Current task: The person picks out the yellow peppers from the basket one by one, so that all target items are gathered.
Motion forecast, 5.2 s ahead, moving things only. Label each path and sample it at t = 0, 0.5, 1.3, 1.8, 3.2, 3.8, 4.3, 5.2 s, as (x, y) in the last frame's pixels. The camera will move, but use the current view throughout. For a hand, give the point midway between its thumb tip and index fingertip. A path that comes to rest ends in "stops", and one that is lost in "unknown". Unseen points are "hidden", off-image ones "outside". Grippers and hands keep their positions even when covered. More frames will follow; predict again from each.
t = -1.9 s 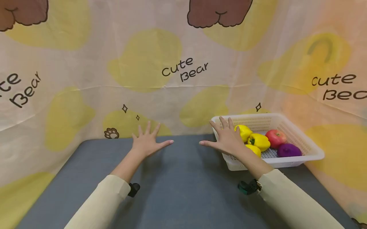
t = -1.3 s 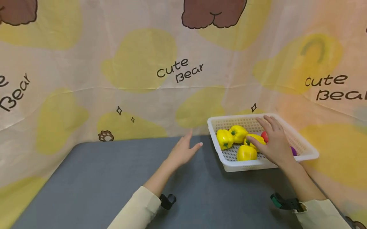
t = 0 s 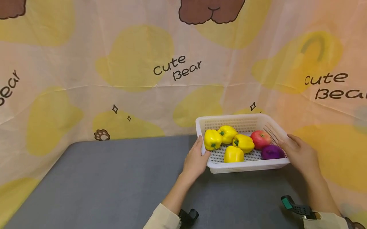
white plastic basket: (244, 142) (231, 143) (206, 144) (187, 144) stops
yellow bell pepper: (234, 155) (219, 156) (192, 157) (175, 158) stops
yellow bell pepper: (244, 144) (229, 144) (206, 145) (190, 146) stops
yellow bell pepper: (213, 139) (199, 140) (175, 141) (160, 141) (162, 139) stops
left hand: (202, 142) (186, 144) (159, 145) (141, 145) (140, 143) (141, 144) (158, 141) (179, 149)
right hand: (284, 138) (271, 140) (246, 142) (227, 140) stops

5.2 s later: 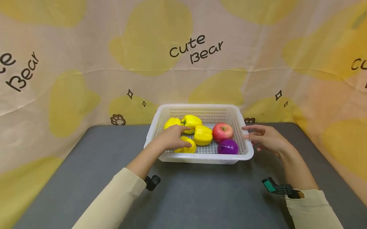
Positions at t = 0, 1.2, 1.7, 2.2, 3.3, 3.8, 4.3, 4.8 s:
yellow bell pepper: (186, 146) (186, 146) (184, 145) (181, 144) (150, 120) (131, 118) (134, 122) (137, 128)
left hand: (189, 138) (190, 144) (187, 142) (183, 138) (146, 114) (126, 112) (131, 118) (134, 125)

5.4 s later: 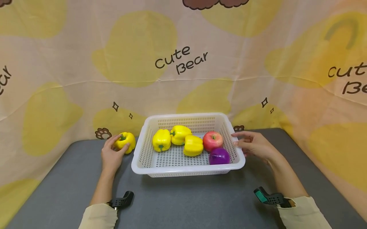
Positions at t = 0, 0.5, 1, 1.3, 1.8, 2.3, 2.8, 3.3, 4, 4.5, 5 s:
left hand: (122, 140) (124, 141) (124, 140) (123, 138) (121, 129) (131, 125) (147, 120) (181, 131) (191, 134) (193, 138) (194, 141)

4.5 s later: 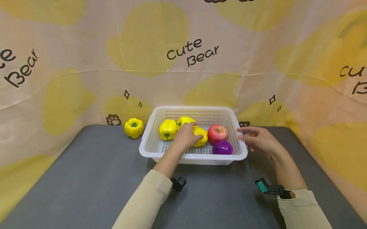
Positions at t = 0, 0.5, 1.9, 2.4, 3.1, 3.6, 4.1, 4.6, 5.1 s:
yellow bell pepper: (198, 137) (200, 137) (202, 143) (202, 142) (205, 136) (204, 134) (204, 132) stops
left hand: (198, 130) (199, 133) (201, 142) (202, 141) (204, 136) (206, 135) (206, 132) (206, 129) (209, 129)

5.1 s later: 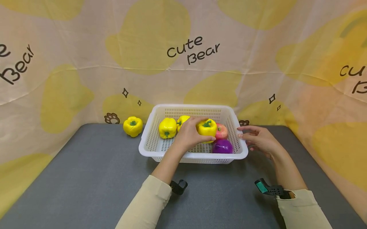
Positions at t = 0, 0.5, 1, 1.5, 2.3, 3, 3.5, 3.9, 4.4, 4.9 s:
yellow bell pepper: (207, 129) (207, 129) (196, 121) (182, 116) (131, 105) (113, 107) (109, 113) (106, 119) (108, 125) (114, 128)
left hand: (210, 128) (210, 129) (201, 122) (185, 117) (133, 105) (114, 104) (110, 109) (105, 115) (107, 121) (111, 126)

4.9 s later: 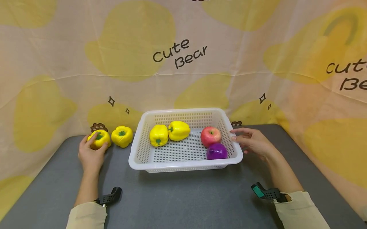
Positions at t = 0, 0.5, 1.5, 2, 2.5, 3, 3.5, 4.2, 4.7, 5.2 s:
left hand: (97, 137) (98, 137) (96, 133) (101, 122) (119, 119) (142, 125) (158, 126) (164, 131) (165, 136) (166, 140)

